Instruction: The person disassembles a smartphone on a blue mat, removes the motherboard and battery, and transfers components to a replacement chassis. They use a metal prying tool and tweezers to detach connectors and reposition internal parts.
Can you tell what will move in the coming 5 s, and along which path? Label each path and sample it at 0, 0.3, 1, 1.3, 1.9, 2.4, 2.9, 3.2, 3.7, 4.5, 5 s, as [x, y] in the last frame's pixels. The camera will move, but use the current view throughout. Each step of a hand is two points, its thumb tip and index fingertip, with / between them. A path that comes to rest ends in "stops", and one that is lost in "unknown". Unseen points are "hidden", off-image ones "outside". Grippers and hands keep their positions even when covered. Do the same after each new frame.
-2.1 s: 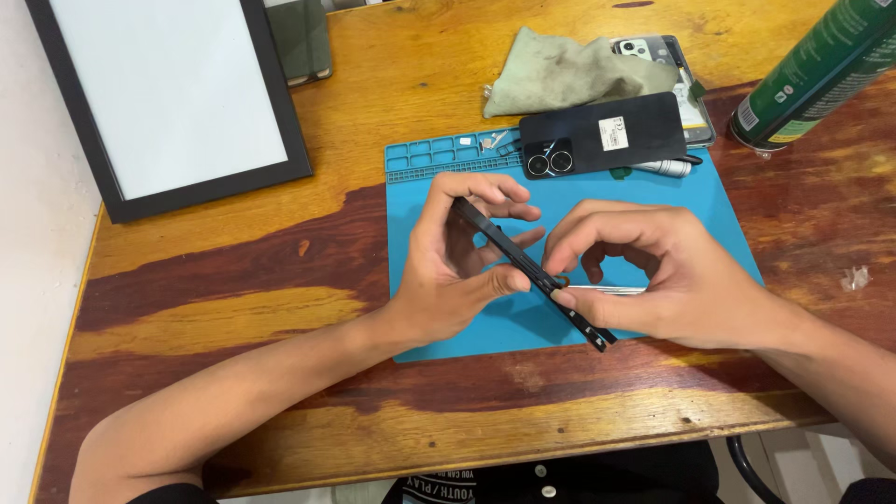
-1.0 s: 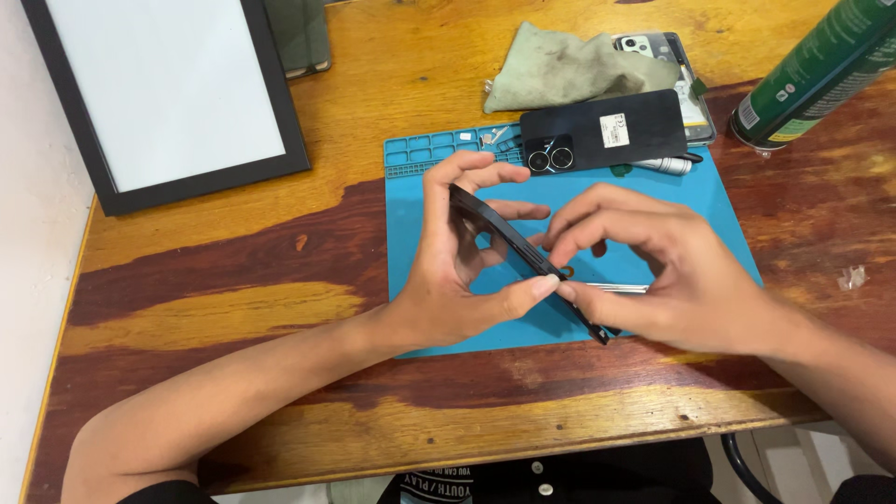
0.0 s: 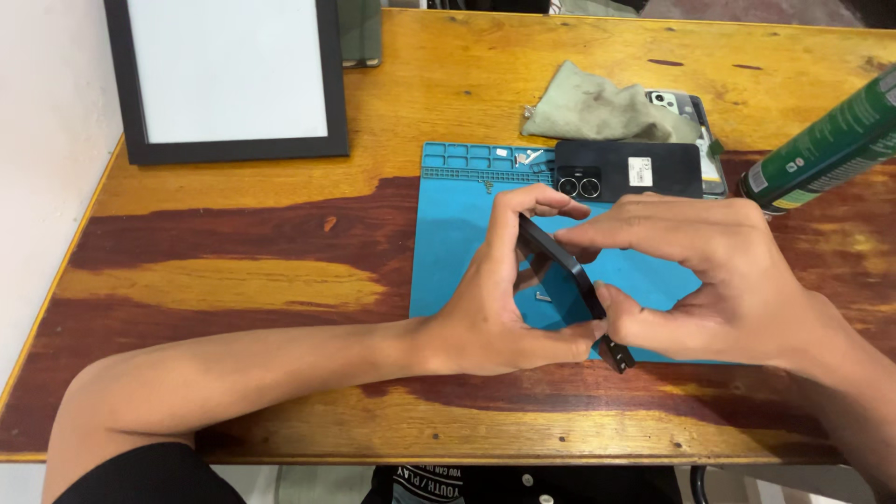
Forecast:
phone body with white battery: [571, 287] [566, 284] [554, 285] [517, 277] [518, 276] [525, 278] stops
black phone midframe: [582, 280] [566, 279] [569, 275] [592, 233] [631, 234] [634, 245] [655, 248] [630, 205] stops
thin orange flex cable: hidden hidden hidden [499, 294] [499, 279] [507, 280] [512, 281] [510, 284] [515, 282] [529, 286] [548, 280]
left hand: [596, 338]/[561, 211] [586, 324]/[558, 206] [564, 312]/[527, 164] [507, 238]/[522, 175] [465, 176]/[540, 196] [475, 186]/[539, 195] [476, 187]/[539, 198] [475, 186]/[542, 197] [473, 187]/[535, 193] [482, 188]/[539, 197] [471, 185]/[536, 195]
right hand: [614, 292]/[572, 235] [592, 288]/[571, 234] [578, 218]/[579, 193] [612, 157]/[607, 156] [644, 152]/[628, 159] [635, 161]/[619, 175] [637, 172]/[622, 181] [626, 174]/[634, 148] [535, 285]/[513, 255] [533, 285]/[526, 254] [546, 272]/[541, 234]

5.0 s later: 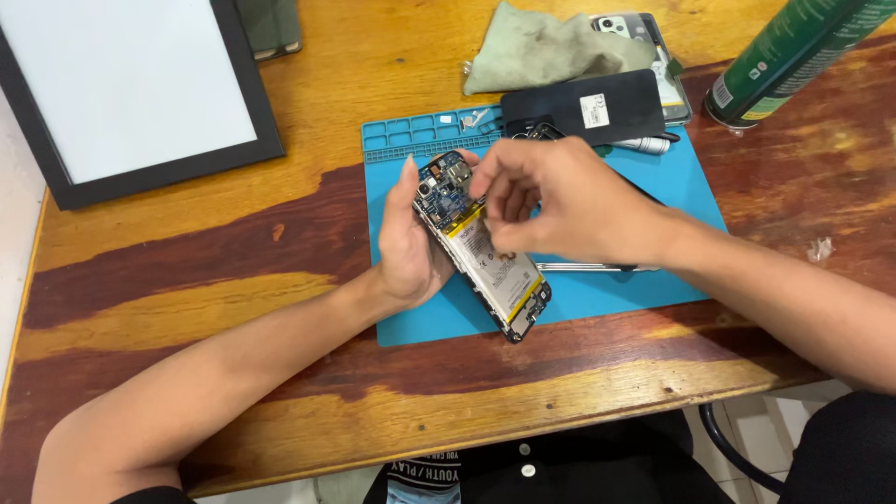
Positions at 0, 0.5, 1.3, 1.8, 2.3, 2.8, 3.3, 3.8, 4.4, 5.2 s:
phone body with white battery: [480, 248] [476, 243] [463, 244] [468, 248] [459, 227] [452, 148] [501, 225] [501, 248] [496, 255] [506, 252]
black phone midframe: [539, 134] [539, 134] [539, 134] [572, 133] [564, 130] [590, 133] stops
blue motherboard: [447, 195] [442, 191] [436, 192] [440, 196] [426, 181] [393, 126] [454, 204] [448, 244] [447, 252] [452, 252]
metal prying tool: [588, 267] [588, 267] [588, 267] [588, 267] [588, 267] [552, 283] [583, 177] [557, 164] [515, 134] [496, 134]
thin orange flex cable: [501, 246] [549, 273] [539, 160] [538, 129] [538, 140] [554, 141] [554, 141] hidden hidden hidden
left hand: [403, 160]/[474, 160] [408, 163]/[470, 159] [406, 163]/[464, 160] [403, 158]/[470, 162] [392, 143]/[445, 141] [435, 119]/[409, 89] [502, 233]/[465, 175] [489, 293]/[444, 207] [487, 301]/[440, 211] [491, 298]/[442, 218]
right hand: [495, 239]/[483, 200] [561, 275]/[533, 240] [561, 196]/[593, 117] [586, 189]/[548, 86] [573, 198]/[566, 150] [582, 296]/[586, 272] [631, 227]/[587, 222] [580, 147]/[562, 118] [498, 154]/[482, 177] [488, 144]/[481, 175]

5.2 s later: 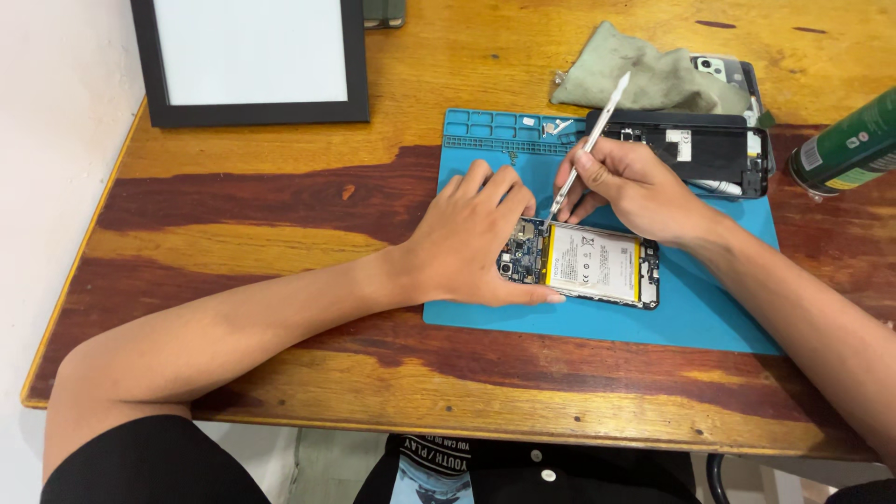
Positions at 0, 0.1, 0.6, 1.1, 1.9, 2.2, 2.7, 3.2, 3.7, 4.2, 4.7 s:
metal prying tool: [588, 147] [584, 145] [539, 151] [529, 157] [532, 161] [534, 155] [526, 161] [531, 164] [536, 179] [533, 182] [528, 180]
left hand: [554, 303]/[520, 216] [553, 305]/[518, 219] [551, 311]/[506, 218] [553, 321]/[502, 220] [558, 319]/[509, 216] [557, 318]/[510, 219] [559, 318]/[509, 213] [560, 312]/[511, 215] [501, 303]/[518, 217] [495, 298]/[510, 221] [495, 296]/[510, 216]
right hand: [579, 155]/[562, 183] [573, 155]/[558, 183] [529, 181]/[516, 180] [525, 171]/[526, 195] [520, 178]/[534, 200] [528, 170]/[527, 196] [521, 180]/[525, 205] [522, 173]/[533, 205] [529, 202]/[522, 220] [522, 202]/[527, 222] [516, 197]/[516, 222]

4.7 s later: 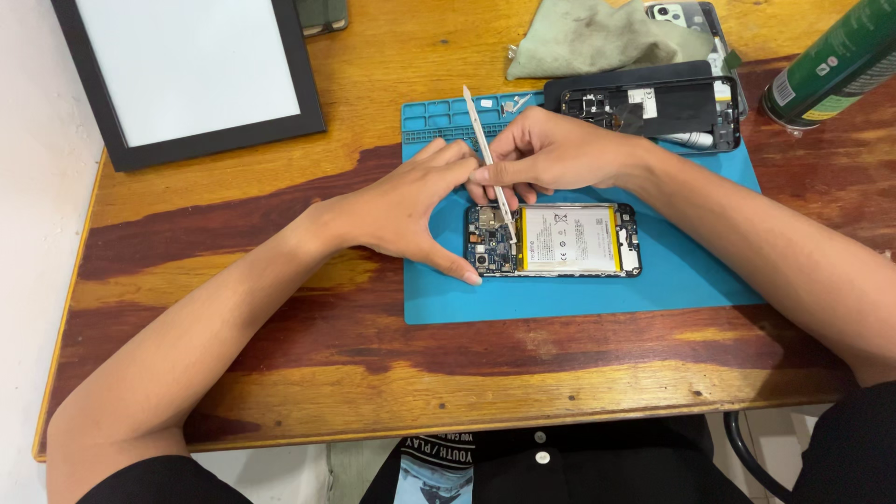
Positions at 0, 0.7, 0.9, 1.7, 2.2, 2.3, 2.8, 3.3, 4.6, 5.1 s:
metal prying tool: [489, 162] [494, 165] [494, 160] [498, 126] [524, 64] [518, 85] [514, 99] [510, 93] [508, 100] [511, 90]
left hand: [471, 285]/[477, 202] [469, 288]/[475, 206] [467, 289]/[479, 203] [464, 280]/[479, 204] [466, 265]/[482, 186] [466, 266]/[482, 187] [465, 267]/[482, 185] [464, 267]/[481, 188] [466, 263]/[464, 167] [465, 264]/[470, 168]
right hand: [477, 182]/[484, 207] [484, 183]/[496, 209] [483, 173]/[495, 203] [490, 148]/[494, 177] [514, 112]/[518, 128] [510, 127]/[514, 134] [503, 141]/[519, 139] [494, 120]/[498, 119] [489, 106]/[489, 120] [496, 86]/[496, 111]

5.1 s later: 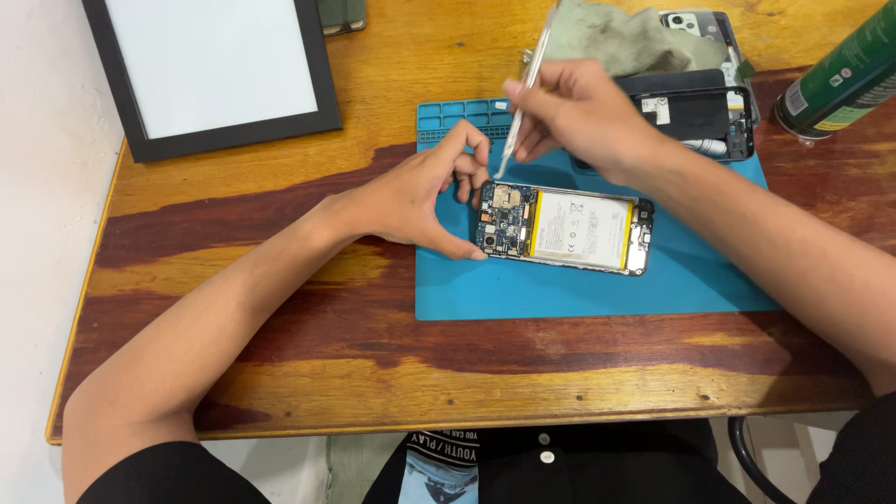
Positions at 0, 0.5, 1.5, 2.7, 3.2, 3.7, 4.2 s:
phone body with white battery: [564, 228] [564, 229] [566, 230] [566, 229] [586, 201] [512, 171] [586, 156]
blue motherboard: [505, 220] [506, 222] [506, 224] [508, 220] [519, 181] [449, 210] [466, 198]
metal prying tool: [526, 90] [506, 140] [500, 176] [570, 159] [563, 170] [502, 202] [583, 127]
left hand: [477, 262]/[484, 166] [474, 261]/[490, 147] [478, 265]/[487, 159] [476, 260]/[509, 179] [486, 227]/[506, 136] [415, 92]/[496, 130] [431, 101]/[493, 126]
right hand: [511, 85]/[511, 111] [501, 187]/[501, 173] [502, 198]/[500, 184] [578, 184]/[586, 166] [568, 213]/[584, 178] [536, 189]/[533, 164] [568, 162]/[614, 141]

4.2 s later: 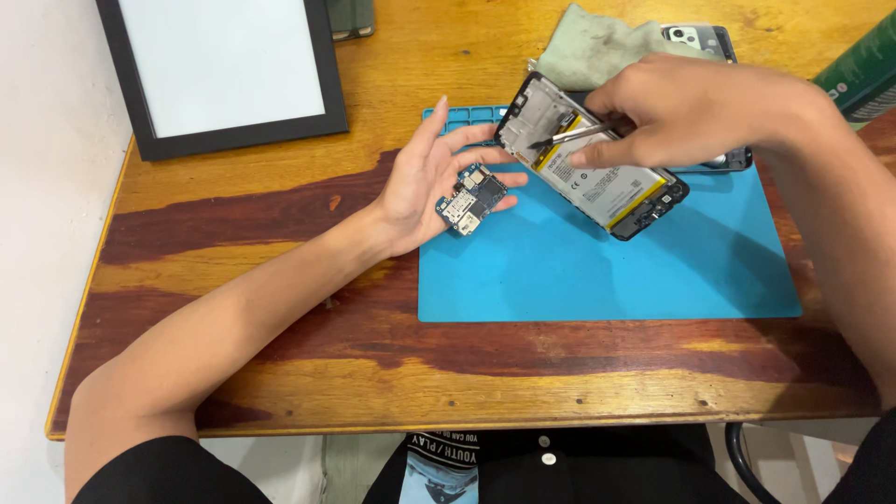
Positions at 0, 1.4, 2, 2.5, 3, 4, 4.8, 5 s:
phone body with white battery: [591, 158] [509, 252] stops
black phone midframe: [707, 158] [707, 158] [707, 158] [707, 158] [707, 158] [666, 135] [690, 90] [693, 89]
blue motherboard: [470, 199] [430, 132] [462, 169] [518, 89] [496, 97] [485, 142] stops
metal prying tool: [588, 130] [498, 226] [488, 245] [611, 13] [568, 17] [589, 178] stops
black phone back cover: [657, 103] [657, 103] [657, 103] [657, 103] [657, 103] [657, 103] [685, 107] [686, 104]
left hand: [438, 101]/[498, 128] [368, 36]/[430, 42] [393, 61]/[479, 83] [460, 97]/[509, 105] [491, 121]/[495, 115] [490, 138]/[485, 142] [483, 137]/[479, 135] [481, 138]/[480, 134]
right hand: [573, 165]/[619, 144] [525, 293]/[499, 205] [498, 216]/[483, 188] [553, 46]/[558, 57] [542, 81]/[544, 92] [611, 149]/[611, 118] [661, 95]/[692, 67] [662, 79]/[664, 57]

